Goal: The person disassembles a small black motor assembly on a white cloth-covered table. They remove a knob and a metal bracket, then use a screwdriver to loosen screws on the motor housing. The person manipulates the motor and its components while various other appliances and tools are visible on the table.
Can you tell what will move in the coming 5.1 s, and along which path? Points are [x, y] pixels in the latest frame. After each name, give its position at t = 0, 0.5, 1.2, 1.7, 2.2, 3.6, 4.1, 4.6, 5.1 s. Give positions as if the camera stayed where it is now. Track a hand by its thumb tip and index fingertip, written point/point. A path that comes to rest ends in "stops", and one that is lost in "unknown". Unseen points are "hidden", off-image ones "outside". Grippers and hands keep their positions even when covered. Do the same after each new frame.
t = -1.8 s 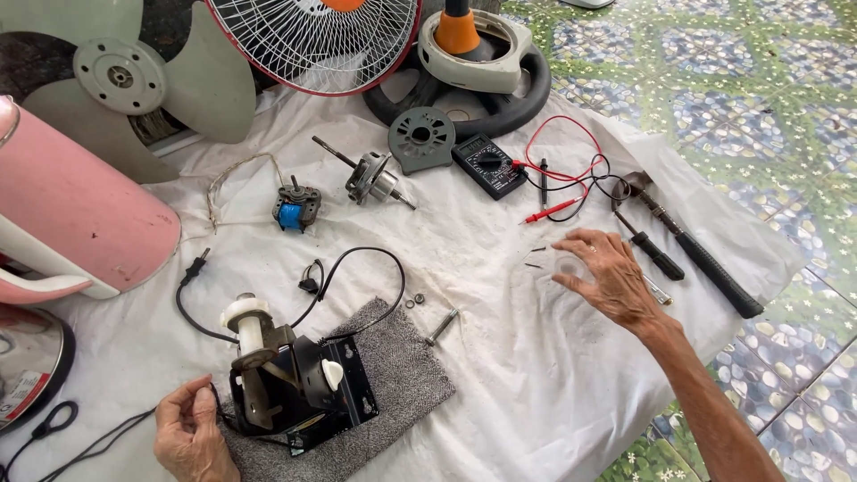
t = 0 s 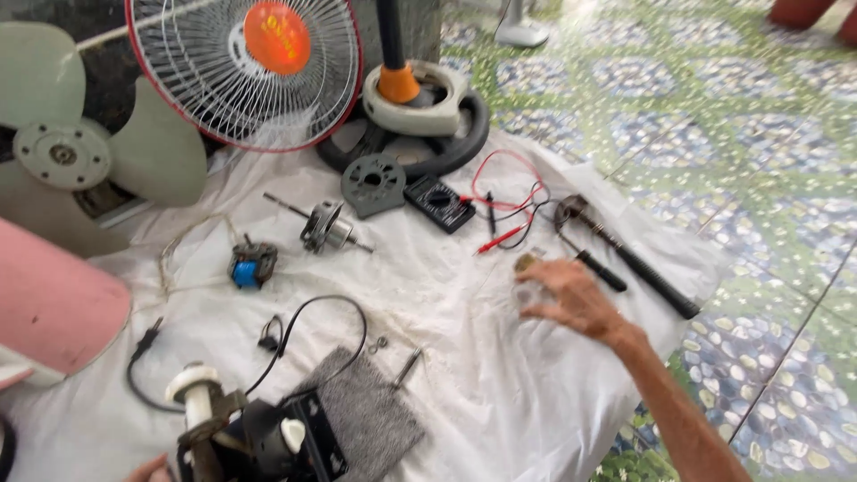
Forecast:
black motor assembly with white shaft: [241, 439] [241, 439] [241, 439] [242, 457] [242, 459] [221, 468] [231, 461] [224, 463] [232, 454]
right hand: [518, 310]/[516, 281] [494, 284]/[486, 266] [349, 376]/[343, 374] [302, 429]/[304, 426] [296, 427]/[314, 427] [268, 401]/[259, 388] [200, 425]/[189, 413] [290, 387]/[284, 375] [268, 326]/[263, 322]

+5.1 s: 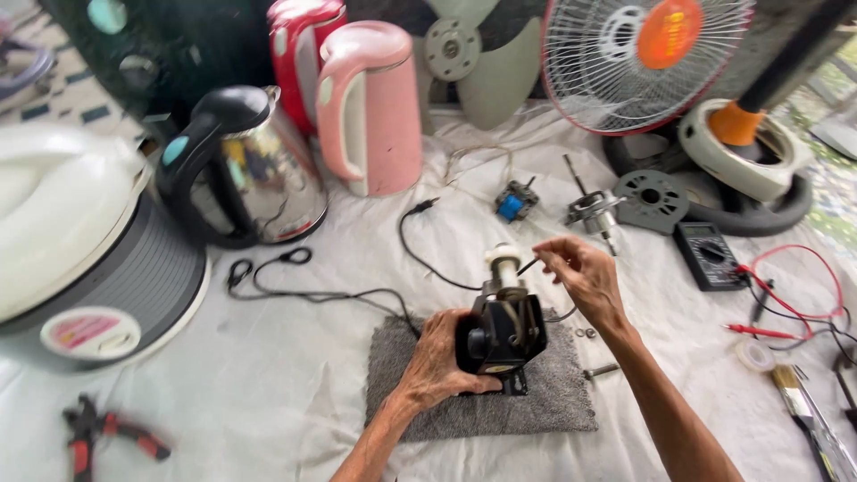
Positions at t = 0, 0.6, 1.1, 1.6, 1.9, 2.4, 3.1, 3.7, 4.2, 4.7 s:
black motor assembly with white shaft: [503, 327] [485, 329] [505, 326] [511, 326] [512, 324] [507, 326] [508, 332] [514, 332] stops
black power cord with plug: [529, 265] [524, 263] [458, 290] [452, 268] [456, 275] stops
left hand: [493, 387]/[477, 318] [498, 379]/[474, 319] [497, 383]/[481, 312] [492, 389]/[478, 315] [496, 389]/[476, 313] [500, 393]/[478, 314] [491, 362]/[480, 321] [485, 349]/[480, 329] [487, 357]/[483, 333] [490, 356]/[481, 330]
right hand: [543, 257]/[538, 251] [512, 296]/[513, 295] [522, 279]/[506, 255] [467, 264]/[476, 259] [480, 273]/[483, 260] [558, 312]/[545, 287] [530, 339]/[532, 287] [534, 339]/[537, 291] stops

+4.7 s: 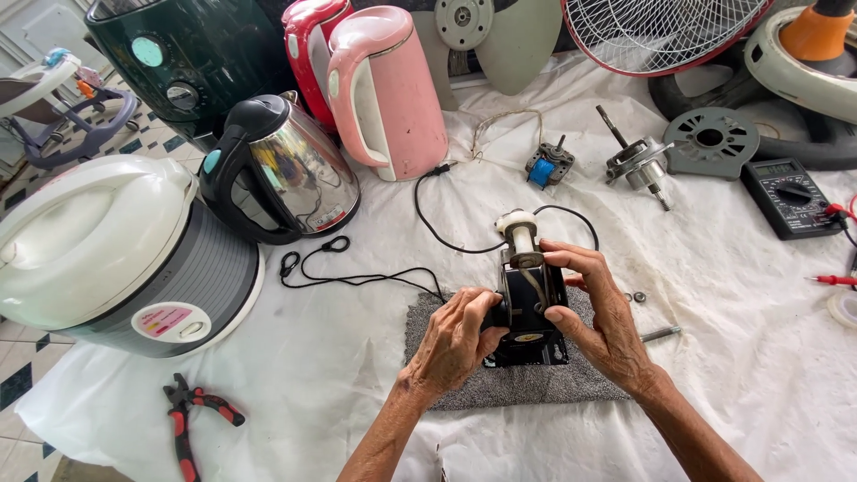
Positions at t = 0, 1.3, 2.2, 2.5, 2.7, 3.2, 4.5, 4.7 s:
left hand: [504, 325]/[494, 299] [496, 321]/[491, 309] [482, 312]/[486, 307] [498, 322]/[494, 312] [492, 318]/[481, 321] [489, 315]/[477, 323] [502, 335]/[493, 300] [497, 324]/[490, 309]

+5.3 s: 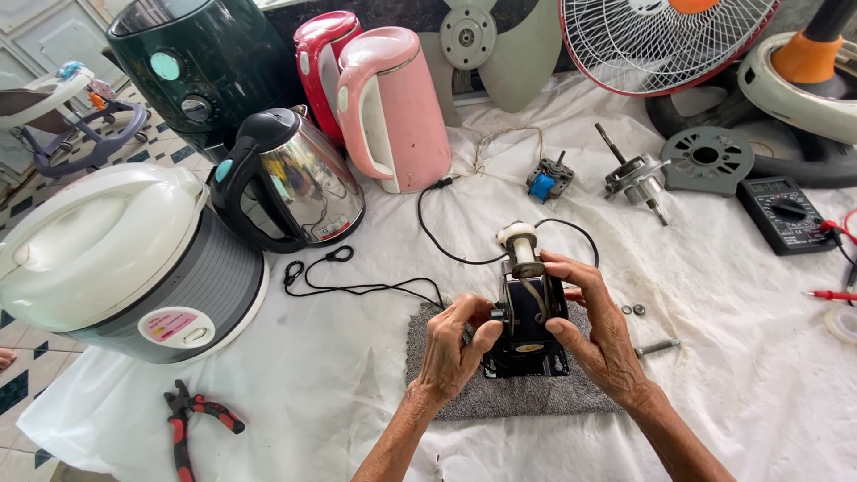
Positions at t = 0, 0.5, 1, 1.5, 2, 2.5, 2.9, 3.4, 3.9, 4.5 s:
left hand: [495, 322]/[488, 321] [497, 338]/[491, 314] [493, 310]/[484, 342] [498, 337]/[492, 310] [487, 326]/[477, 322] [492, 314]/[486, 334] [499, 337]/[494, 310] [498, 335]/[494, 310] [500, 336]/[494, 311] [487, 318]/[489, 324]
right hand: [551, 320]/[547, 268] [524, 353]/[537, 279] [527, 352]/[536, 290] stops

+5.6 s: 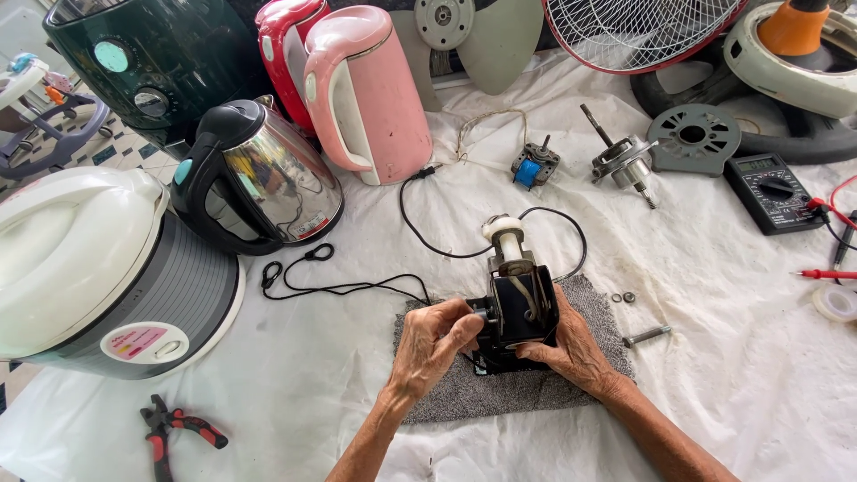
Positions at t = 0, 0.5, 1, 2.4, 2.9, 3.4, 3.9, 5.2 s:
left hand: [481, 321]/[477, 331] [482, 318]/[466, 333] [480, 319]/[475, 335] [489, 327]/[484, 316] [485, 333]/[477, 311] [490, 337]/[482, 310] [485, 338]/[478, 307] [480, 308]/[480, 343]

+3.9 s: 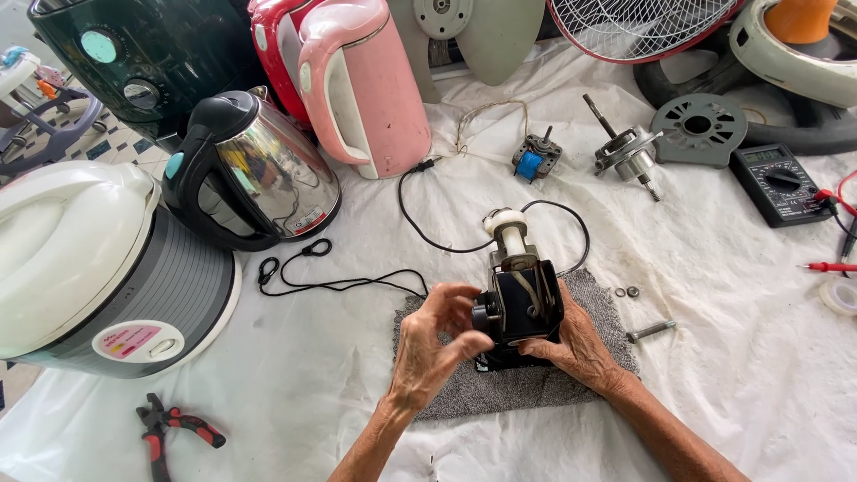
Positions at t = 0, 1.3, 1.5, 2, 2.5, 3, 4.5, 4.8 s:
black round knob: [481, 312] [480, 314] [480, 311] [478, 313] [480, 313] [482, 317] [477, 315] [467, 343]
left hand: [487, 336]/[480, 303] [482, 305]/[482, 339] [485, 329]/[477, 297] [478, 312]/[480, 325] [487, 312]/[482, 323] [500, 333]/[487, 305] [482, 316]/[480, 324] [474, 335]/[480, 345]

